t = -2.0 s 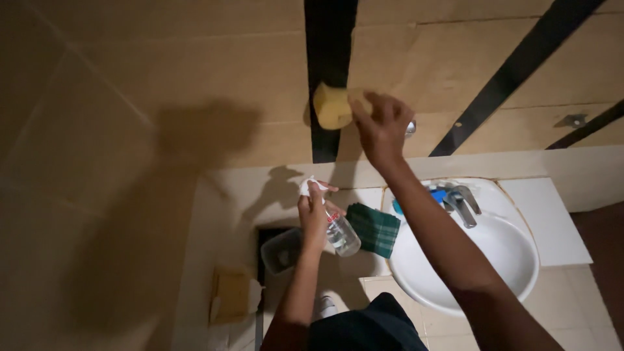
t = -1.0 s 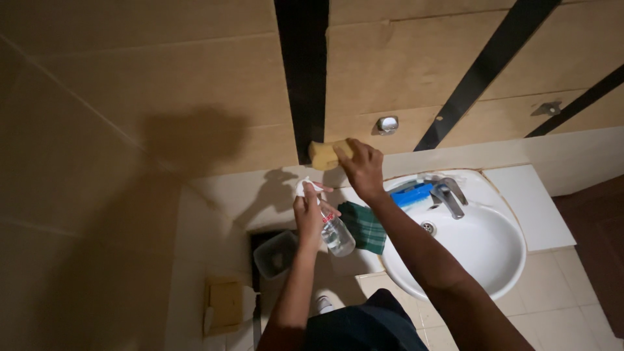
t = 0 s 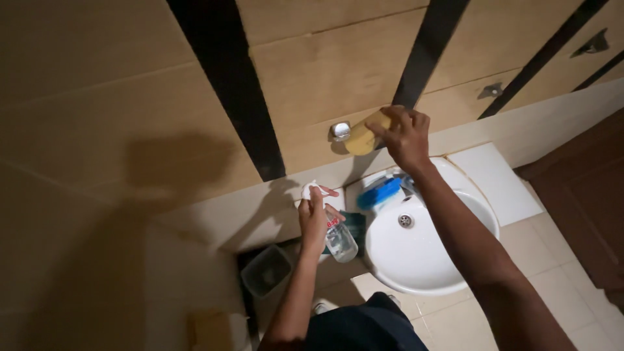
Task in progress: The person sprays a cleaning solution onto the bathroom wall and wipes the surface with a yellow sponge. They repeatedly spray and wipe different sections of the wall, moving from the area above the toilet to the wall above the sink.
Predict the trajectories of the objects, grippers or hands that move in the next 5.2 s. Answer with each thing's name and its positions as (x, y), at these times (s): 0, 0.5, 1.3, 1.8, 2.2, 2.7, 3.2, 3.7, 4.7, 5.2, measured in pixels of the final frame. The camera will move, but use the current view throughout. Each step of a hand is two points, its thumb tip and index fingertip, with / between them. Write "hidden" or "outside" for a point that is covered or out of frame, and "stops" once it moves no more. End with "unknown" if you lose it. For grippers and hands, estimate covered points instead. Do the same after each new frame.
yellow sponge: (368, 134) (383, 122) (375, 137) (399, 94) (405, 96) (403, 98) (383, 117) (368, 154) (406, 151) (444, 87)
clear spray bottle: (336, 232) (360, 216) (372, 206) (378, 205) (376, 201) (370, 199) (371, 197) (374, 202) (396, 206) (404, 208)
left hand: (313, 188)/(329, 192) (336, 172)/(351, 178) (349, 164)/(363, 170) (355, 161)/(370, 169) (350, 158)/(359, 162) (341, 161)/(352, 166) (341, 160)/(352, 162) (344, 162)/(357, 163) (371, 164)/(384, 170) (379, 165)/(392, 172)
right hand: (385, 133)/(368, 123) (399, 127)/(389, 112) (389, 142)/(381, 126) (416, 102)/(412, 78) (419, 109)/(417, 84) (416, 112)/(417, 87) (401, 130)/(395, 106) (385, 159)/(377, 144) (418, 154)/(409, 142) (460, 93)/(456, 77)

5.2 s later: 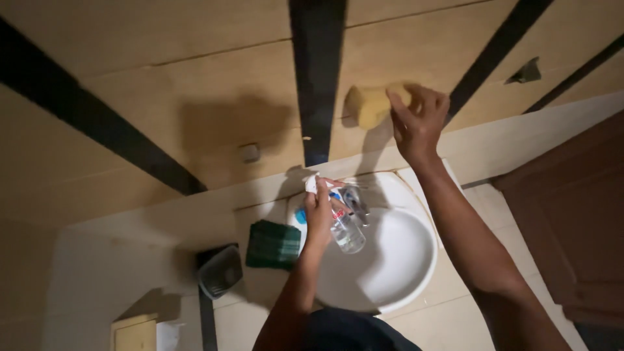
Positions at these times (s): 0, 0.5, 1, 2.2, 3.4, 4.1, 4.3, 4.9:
yellow sponge: (377, 104) (360, 148) (377, 72) (376, 158) (486, 184) (595, 167) (606, 157) (608, 125)
clear spray bottle: (342, 223) (351, 224) (353, 225) (348, 227) (452, 248) (530, 235) (538, 229) (564, 201)
left hand: (318, 179)/(333, 186) (327, 182)/(341, 185) (326, 181)/(343, 187) (328, 184)/(339, 186) (442, 201)/(449, 201) (523, 186)/(524, 185) (529, 180)/(531, 175) (550, 152)/(551, 155)
right hand: (395, 110)/(386, 95) (377, 152)/(365, 140) (397, 82)/(387, 61) (387, 173)/(383, 152) (486, 202)/(504, 177) (592, 190)/(619, 160) (602, 180)/outside (605, 145)/outside

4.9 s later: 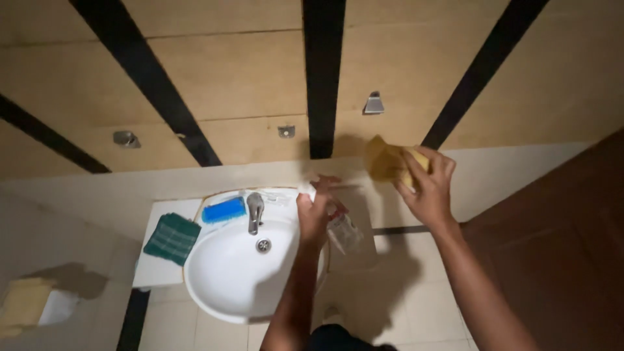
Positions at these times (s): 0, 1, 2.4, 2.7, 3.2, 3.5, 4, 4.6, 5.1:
yellow sponge: (392, 162) (426, 141) (419, 141) (410, 110) (362, 96) (350, 95) (365, 71) (387, 111) (407, 82)
clear spray bottle: (339, 224) (378, 202) (379, 156) (373, 167) (365, 191) (365, 195) (365, 197) (375, 197) (379, 200)
left hand: (325, 178)/(338, 183) (354, 161)/(355, 161) (359, 111)/(363, 118) (351, 124)/(347, 124) (340, 153)/(337, 152) (340, 158)/(338, 157) (340, 162)/(338, 162) (353, 161)/(350, 159) (357, 163)/(355, 163)
right hand: (398, 181)/(403, 152) (427, 160)/(441, 130) (431, 155)/(440, 125) (423, 130)/(434, 97) (380, 109)/(370, 93) (374, 98)/(361, 86) (384, 89)/(378, 62) (404, 124)/(396, 108) (420, 98)/(419, 78)

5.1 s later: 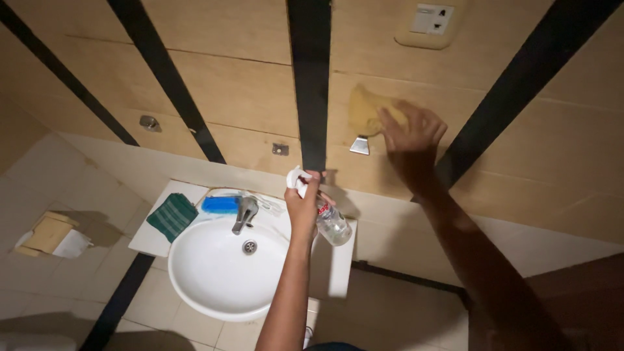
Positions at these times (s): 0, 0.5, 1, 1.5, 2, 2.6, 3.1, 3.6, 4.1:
yellow sponge: (372, 111) (353, 134) (302, 130) (310, 150) (327, 179) (390, 164) (454, 87) (454, 100) (450, 98)
clear spray bottle: (328, 216) (320, 221) (302, 223) (289, 226) (295, 229) (321, 238) (371, 218) (382, 188) (381, 193)
left hand: (315, 176)/(315, 176) (309, 184)/(309, 181) (288, 185)/(289, 184) (276, 187)/(276, 187) (281, 191)/(283, 189) (307, 197)/(307, 196) (359, 171)/(362, 174) (377, 138)/(377, 139) (375, 144)/(374, 143)
right hand: (385, 130)/(382, 109) (365, 146)/(359, 131) (322, 145)/(309, 130) (329, 161)/(317, 149) (344, 190)/(331, 179) (398, 168)/(396, 165) (470, 114)/(468, 90) (467, 125)/(465, 102) (462, 121)/(463, 97)

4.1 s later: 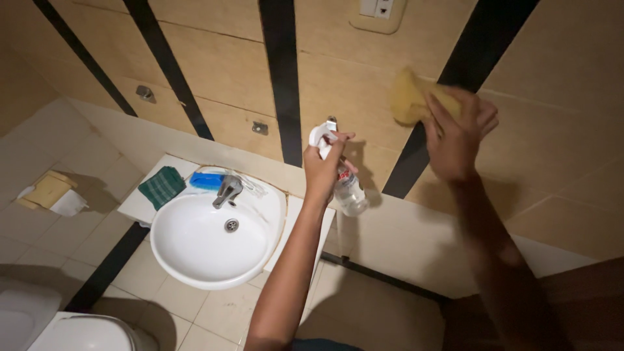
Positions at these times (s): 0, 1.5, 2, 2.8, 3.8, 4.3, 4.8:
yellow sponge: (416, 98) (352, 158) (365, 125) (345, 183) (325, 185) (378, 166) (447, 54)
clear spray bottle: (346, 183) (335, 212) (330, 227) (318, 234) (301, 235) (317, 233) (350, 217)
left hand: (342, 136)/(344, 136) (329, 171)/(330, 170) (323, 187)/(325, 187) (303, 196)/(302, 201) (289, 200)/(290, 199) (309, 196)/(310, 193) (353, 172)/(356, 170)
right hand: (427, 122)/(426, 98) (376, 175)/(357, 157) (379, 141)/(371, 122) (358, 192)/(346, 182) (341, 194)/(330, 185) (400, 174)/(392, 159) (462, 86)/(461, 64)

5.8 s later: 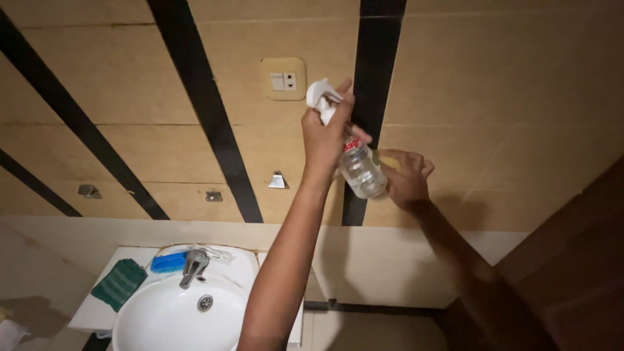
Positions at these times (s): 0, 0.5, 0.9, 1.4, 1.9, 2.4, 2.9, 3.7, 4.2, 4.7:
yellow sponge: (388, 162) (377, 124) (361, 66) (345, 158) (385, 69) (367, 172) (374, 71) (351, 182) (359, 185) (358, 54)
clear spray bottle: (356, 158) (350, 191) (332, 211) (325, 214) (326, 216) (328, 218) (332, 221) (334, 208) (334, 191) (329, 219)
left hand: (348, 95)/(353, 91) (336, 138)/(341, 132) (313, 163)/(317, 160) (305, 167)/(312, 164) (307, 168)/(314, 165) (313, 168)/(320, 165) (317, 168)/(324, 167) (314, 161)/(318, 163) (317, 137)/(318, 142) (314, 170)/(315, 169)
right hand: (385, 181)/(377, 167) (391, 140)/(388, 122) (383, 89)/(383, 64) (369, 166)/(355, 150) (407, 98)/(402, 70) (381, 187)/(376, 167) (403, 91)/(398, 62) (366, 198)/(356, 183) (365, 199)/(353, 182) (375, 77)/(370, 39)

